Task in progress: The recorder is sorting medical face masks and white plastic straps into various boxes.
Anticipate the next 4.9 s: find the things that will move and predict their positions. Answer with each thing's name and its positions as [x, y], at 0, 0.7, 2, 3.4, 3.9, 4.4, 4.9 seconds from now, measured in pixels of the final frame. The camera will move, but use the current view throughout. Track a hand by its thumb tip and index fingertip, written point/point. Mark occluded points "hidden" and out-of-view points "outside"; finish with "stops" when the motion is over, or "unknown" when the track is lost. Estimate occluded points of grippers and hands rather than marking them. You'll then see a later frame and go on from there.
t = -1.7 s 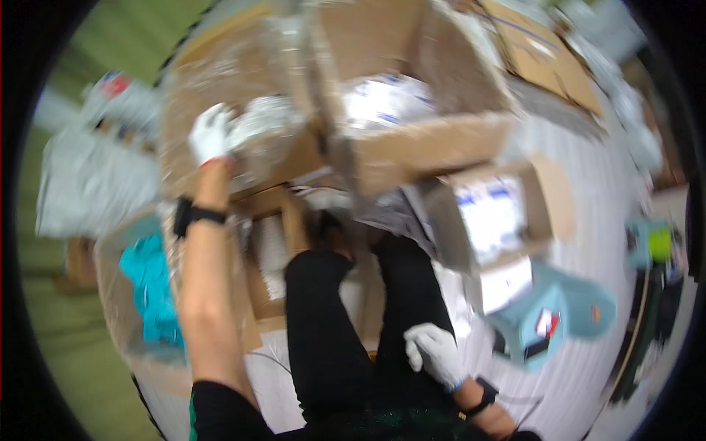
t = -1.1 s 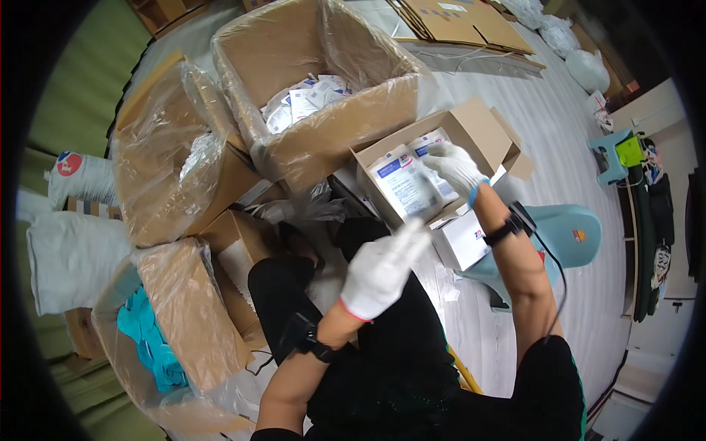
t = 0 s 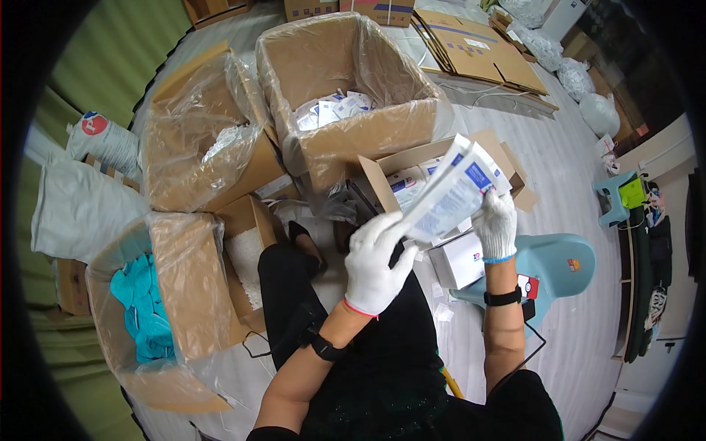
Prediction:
white and blue mask packets: [455, 193] [376, 310] [360, 331] [343, 317] [313, 318] [354, 317] [346, 328]
left hand: [411, 248]/[407, 224] [373, 305]/[365, 304] [413, 383]/[410, 377] [361, 349]/[358, 349] [258, 306]/[268, 307] [325, 320]/[314, 314] [342, 329]/[334, 319]
right hand: [488, 186]/[484, 165] [376, 302]/[380, 290] [349, 270]/[355, 279] [326, 270]/[335, 274] [363, 322]/[340, 290] [371, 309]/[360, 293] [366, 308]/[359, 298]

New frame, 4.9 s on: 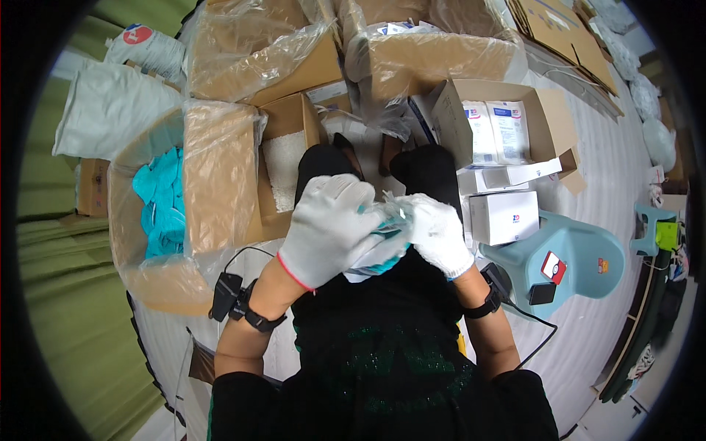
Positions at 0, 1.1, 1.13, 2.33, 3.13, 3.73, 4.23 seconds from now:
white and blue mask packets: [383, 234] [385, 197] [383, 187] hidden hidden hidden hidden
pair of teal face masks: [384, 240] [329, 201] [296, 185] [275, 188] [351, 154] [312, 194] [344, 178]
bunch of white mask straps: hidden hidden hidden [310, 217] [354, 223] [378, 253] [351, 206]
left hand: [379, 233]/[373, 218] [306, 205]/[307, 191] [271, 193]/[270, 179] [217, 155]/[270, 140] [321, 134]/[329, 141] [297, 160]/[300, 174] [335, 146]/[329, 162]
right hand: [406, 222]/[402, 208] [416, 211]/[412, 205] [420, 207]/[419, 201] [341, 166]/[329, 149] [351, 188]/[349, 196] [398, 256]/[406, 276] [358, 201]/[355, 215]

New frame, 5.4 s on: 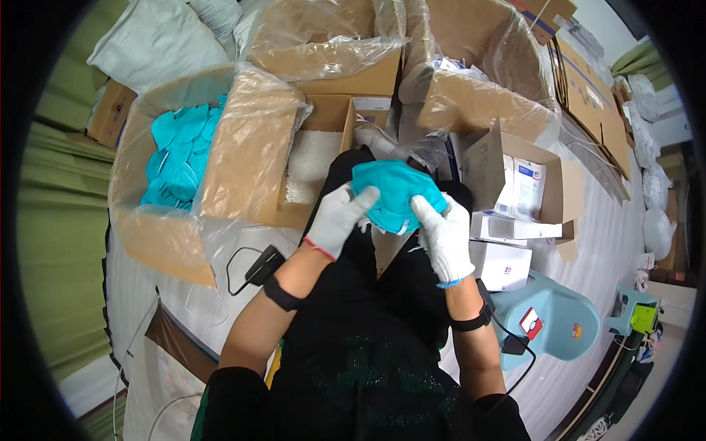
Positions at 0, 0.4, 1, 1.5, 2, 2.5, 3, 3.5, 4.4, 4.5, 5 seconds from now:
pair of teal face masks: [395, 194] [363, 174] [367, 213] [339, 225] hidden hidden hidden hidden hidden hidden hidden
bunch of white mask straps: [421, 237] [360, 231] [384, 272] [451, 300] [455, 255] [466, 264] [467, 259] [471, 245] [514, 268] [504, 264] [481, 261]
left hand: [362, 186]/[377, 188] [332, 153]/[347, 156] [360, 173]/[353, 188] [331, 194]/[319, 191] [188, 172]/[182, 163] [443, 229]/[455, 236] [455, 249]/[459, 262] [455, 279]/[449, 278] [294, 234]/[297, 251] [356, 241]/[362, 255] [449, 285]/[438, 291]
right hand: [419, 203]/[417, 204] [359, 219]/[353, 228] [385, 271]/[385, 289] [456, 276]/[453, 297] [504, 224]/[495, 247] [520, 214]/[511, 243] [520, 218]/[512, 244] [481, 230]/[471, 239] [533, 250]/[522, 264] [543, 216]/[539, 242] [525, 212]/[520, 231]

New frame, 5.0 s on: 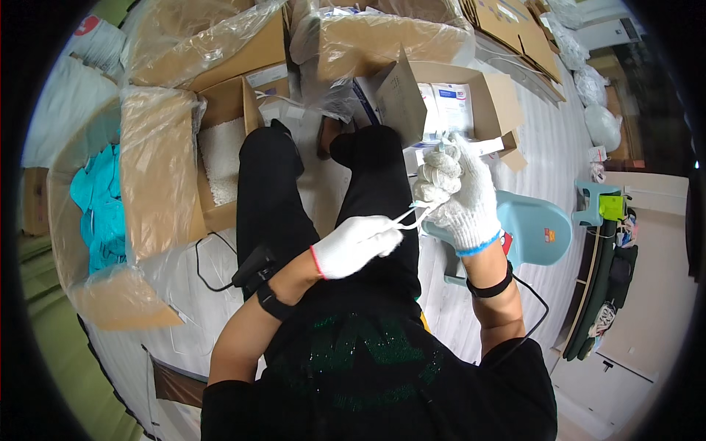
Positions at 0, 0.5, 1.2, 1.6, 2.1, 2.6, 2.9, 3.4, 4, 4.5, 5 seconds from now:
bunch of white mask straps: [425, 201] [404, 180] [395, 176] [363, 223] [377, 323] [408, 234] [339, 190] [253, 148] outside hidden hidden
white and blue mask packets: hidden hidden hidden hidden hidden hidden [446, 102] [446, 102] [446, 102] [446, 102] [416, 115]
left hand: [398, 236]/[390, 246] [352, 173]/[381, 198] [391, 209]/[381, 209] [368, 249]/[362, 252] [359, 345]/[345, 339] [197, 168]/[195, 163] [345, 203]/[317, 167] [253, 147]/[260, 142] [213, 32]/[190, 10] [270, 121]/[271, 119] [269, 118]/[268, 118]
right hand: [458, 135]/[459, 157] [447, 135]/[428, 142] [435, 134]/[421, 143] [359, 233]/[360, 230] [386, 332]/[407, 325] [423, 197]/[419, 213] [359, 171]/[340, 174] [342, 218]/[327, 199] [377, 206]/[369, 204] [442, 139]/[437, 141] [406, 109]/[427, 97]

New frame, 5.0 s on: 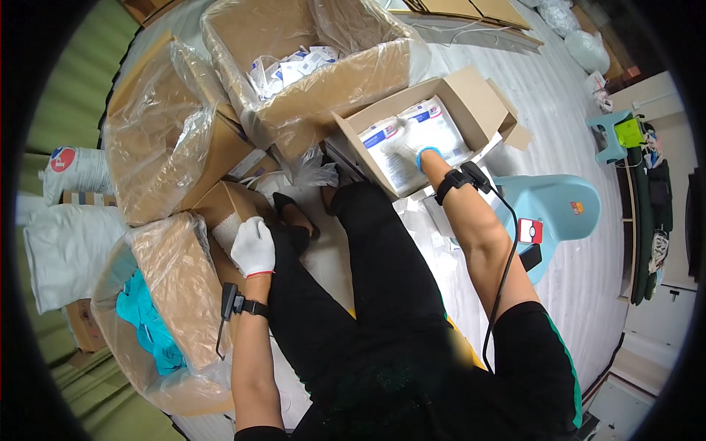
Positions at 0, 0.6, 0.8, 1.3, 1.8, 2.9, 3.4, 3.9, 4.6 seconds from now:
white and blue mask packets: [397, 149] [450, 150] [374, 222] [362, 251] [370, 277] [379, 326] [364, 294] [331, 297] [333, 291]
left hand: [259, 222]/[258, 221] [259, 224]/[258, 223] [276, 219]/[282, 205] [346, 266]/[327, 250] [361, 281]/[355, 275] [364, 297]/[360, 292] [378, 307]/[377, 305] [276, 314]/[280, 309] [302, 325]/[295, 311]
right hand: [385, 149]/[402, 124] [488, 126]/[479, 119] [410, 187]/[411, 185] [395, 224]/[394, 228] [375, 277]/[382, 258] [369, 261]/[365, 268] [341, 244]/[349, 250] [424, 248]/[349, 243] [374, 275]/[368, 266]

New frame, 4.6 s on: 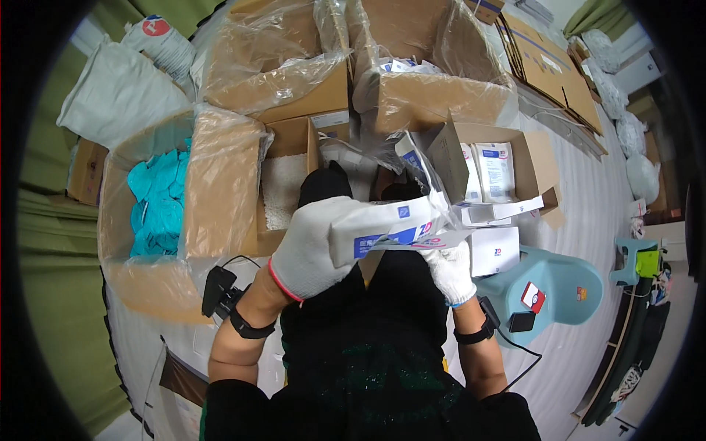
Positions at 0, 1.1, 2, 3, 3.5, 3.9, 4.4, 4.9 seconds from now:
white and blue mask packets: [395, 226] [398, 234] [411, 245] [440, 14] [399, 53] stops
pair of teal face masks: hidden [369, 241] [351, 314] [271, 189] [301, 200] [346, 191] [359, 160] [343, 161]
bunch of white mask straps: hidden hidden hidden [312, 218] [365, 162] [375, 191] [385, 218] [370, 181]
left hand: [366, 231]/[374, 210] [357, 225]/[372, 219] [371, 276]/[381, 263] [247, 193]/[257, 213] [239, 173]/[281, 163] [288, 168]/[326, 176] [343, 175]/[342, 176] [357, 178]/[362, 208]
right hand: [417, 245]/[415, 236] [419, 254]/[414, 245] [428, 248]/[421, 232] [424, 79]/[435, 57] [358, 196]/[349, 177] [352, 208]/[355, 184] [382, 203]/[376, 213] [398, 130]/[385, 133]

